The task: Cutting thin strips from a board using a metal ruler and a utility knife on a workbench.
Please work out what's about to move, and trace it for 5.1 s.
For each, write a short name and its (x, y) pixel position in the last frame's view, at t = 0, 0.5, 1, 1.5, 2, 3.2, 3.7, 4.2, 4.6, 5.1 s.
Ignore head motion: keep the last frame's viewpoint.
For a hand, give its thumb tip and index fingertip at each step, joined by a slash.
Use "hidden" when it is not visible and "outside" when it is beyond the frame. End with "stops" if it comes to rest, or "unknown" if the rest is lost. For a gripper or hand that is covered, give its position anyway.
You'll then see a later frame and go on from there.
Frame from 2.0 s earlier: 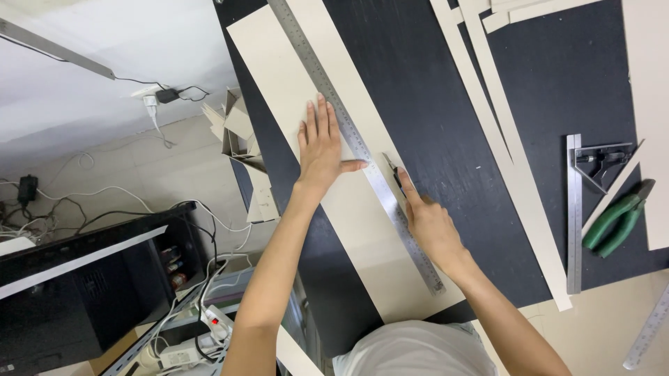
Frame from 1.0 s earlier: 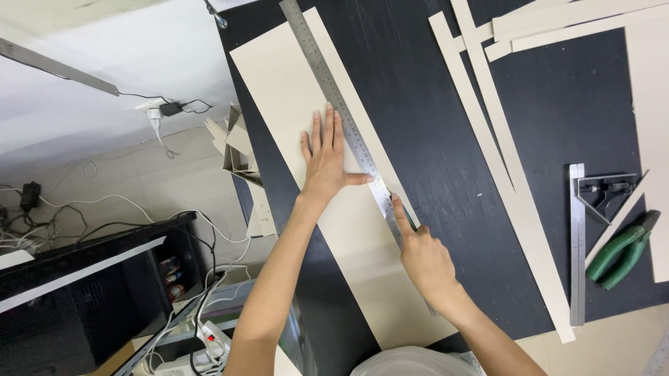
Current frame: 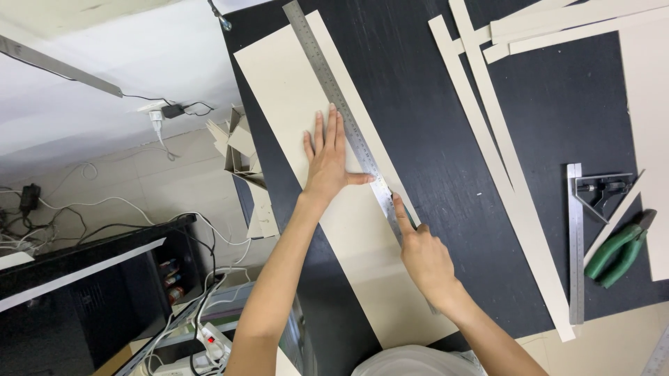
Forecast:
long steel ruler: (362, 150) (364, 149) (367, 152) (368, 152) (368, 151) (366, 149) (366, 155) (365, 155) (370, 163) (367, 161)
blue utility knife: (405, 212) (406, 210) (379, 87) (323, 33) (412, 226) (415, 237) (322, 37) (348, 101) (403, 177) (321, 38)
right hand: (410, 238)/(397, 202) (409, 236)/(398, 200) (378, 114)/(378, 74) (339, 49)/(317, 21) (428, 254)/(413, 229) (431, 263)/(420, 239) (330, 53)/(319, 21) (360, 119)/(349, 96) (414, 190)/(403, 169) (329, 54)/(319, 29)

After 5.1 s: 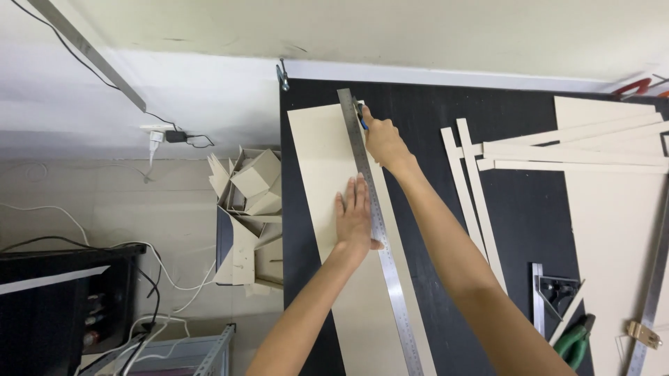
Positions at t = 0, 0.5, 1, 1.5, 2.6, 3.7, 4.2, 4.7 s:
long steel ruler: (377, 226) (381, 224) (379, 252) (378, 286) (401, 310) (399, 308) (404, 300) (405, 298)
blue utility knife: (364, 118) (399, 234) (472, 309) (443, 307) outside outside outside outside
left hand: (379, 249)/(366, 186) (381, 246)/(369, 183) (377, 277)/(366, 211) (393, 321)/(371, 279) (406, 362)/(398, 297) (406, 362)/(396, 295) (416, 361)/(404, 293) (416, 359)/(404, 291)
right hand: (368, 131)/(363, 111) (406, 253)/(397, 227) (460, 326)/(477, 298) (440, 316)/(440, 315) outside outside outside outside

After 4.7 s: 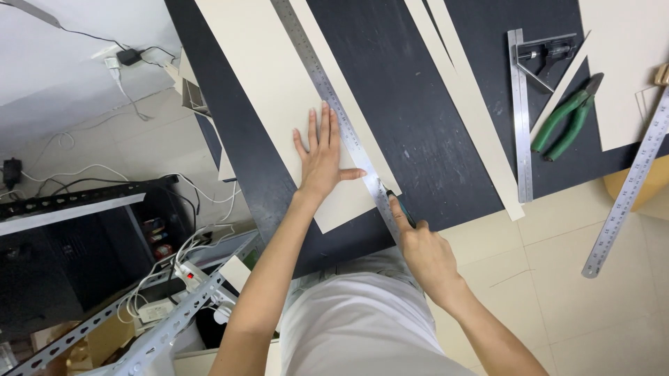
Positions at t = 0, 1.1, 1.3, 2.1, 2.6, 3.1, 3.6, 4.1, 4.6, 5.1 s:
blue utility knife: (398, 207) (360, 111) (332, 87) (400, 225) (333, 81) (362, 154) (360, 115) (330, 93) (389, 187) (324, 81)
right hand: (414, 239)/(396, 204) (366, 137)/(361, 99) (340, 109)/(330, 77) (406, 258)/(394, 223) (340, 98)/(333, 65) (373, 177)/(357, 145) (367, 136)/(356, 99) (342, 111)/(327, 84) (394, 203)/(377, 170) (335, 100)/(323, 74)

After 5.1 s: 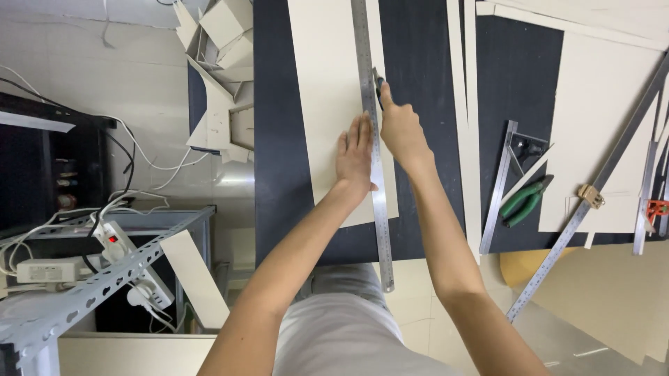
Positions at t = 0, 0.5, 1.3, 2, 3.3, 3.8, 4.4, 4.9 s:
long steel ruler: (372, 131) (370, 129) (371, 128) (358, 158) (386, 138) (545, 118) (389, 72) (428, 52)
blue utility knife: (383, 94) (412, 245) (390, 168) (400, 133) (452, 241) (512, 255) (422, 177) (445, 154)
long beige board: (339, 84) (339, 84) (339, 84) (339, 84) (331, 78) (254, 73) (387, 77) (385, 77)
thin beige strip: hidden hidden (380, 81) (379, 77) (485, 124) stops
left hand: (372, 191)/(370, 126) (372, 190)/(370, 127) (373, 190)/(370, 127) (365, 205)/(354, 141) (278, 135)/(288, 116) outside (352, 59)/(348, 24) (415, 122)/(419, 96)
right hand: (386, 114)/(383, 87) (422, 261)/(410, 240) (395, 191)/(390, 164) (380, 161)/(398, 155) (419, 258)/(435, 248) (469, 256)/(492, 251) (397, 195)/(407, 180) (417, 168)/(425, 162)

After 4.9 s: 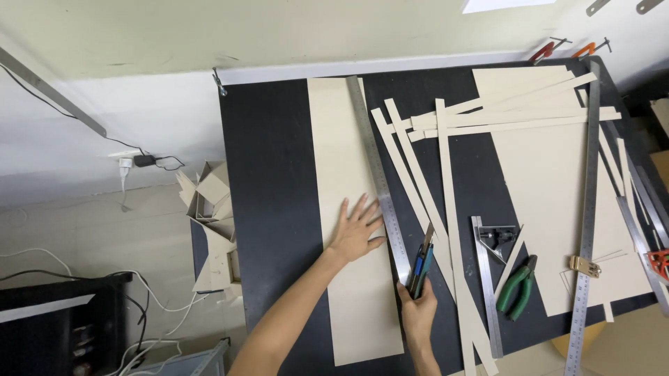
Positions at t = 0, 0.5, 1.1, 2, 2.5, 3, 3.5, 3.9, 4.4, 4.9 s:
long steel ruler: (380, 183) (325, 193) (309, 204) (308, 197) (310, 197) (313, 201) (317, 205) (310, 196) stops
blue utility knife: (422, 264) (378, 273) (348, 244) (348, 251) (347, 250) (350, 221) (285, 119) (311, 184) (297, 129) (277, 110)
long beige board: (351, 209) (307, 228) (302, 225) stops
left hand: (387, 240)/(386, 216) (326, 258)/(332, 234) (318, 226)/(293, 175) (321, 227)/(292, 170) (321, 228)/(293, 169) (320, 229)/(298, 174) (323, 231)/(302, 177) (319, 227)/(298, 171) stops
right hand: (401, 284)/(407, 275) (359, 298)/(364, 282) (358, 266)/(354, 241) (368, 281)/(347, 247) (368, 283)/(347, 249) (362, 226)/(345, 215) (293, 131)/(285, 111) (320, 200)/(309, 181) (303, 147)/(299, 124) (287, 122)/(275, 107)

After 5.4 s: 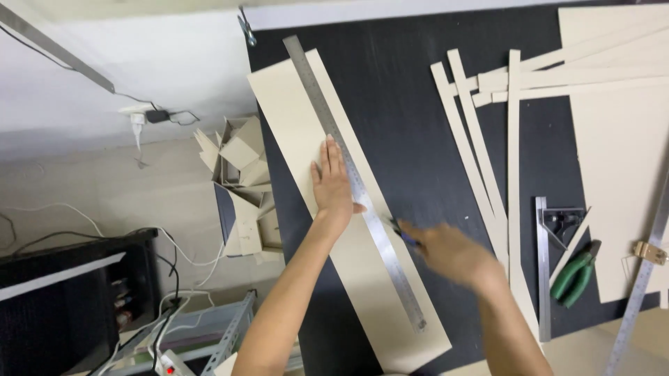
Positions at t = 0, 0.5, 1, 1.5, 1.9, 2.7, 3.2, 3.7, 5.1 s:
long steel ruler: (352, 176) (358, 183) (353, 174) (363, 197) (385, 251) (350, 170) (355, 176) (355, 178) (357, 182)
blue utility knife: (409, 238) (321, 71) (379, 196) (418, 261) (425, 272) (409, 252) (406, 251) (425, 243) (359, 115)
left hand: (360, 212)/(339, 148) (364, 212)/(340, 149) (364, 208)/(340, 146) (373, 239)/(349, 174) (392, 279)/(365, 212) (367, 213)/(337, 147) (366, 210)/(338, 144) stops
right hand: (422, 253)/(403, 237) (331, 91)/(318, 68) (393, 221)/(376, 196) (429, 278)/(411, 253) (436, 297)/(418, 259) (426, 281)/(404, 247) (423, 282)/(399, 245) (445, 266)/(413, 234) (360, 126)/(352, 100)

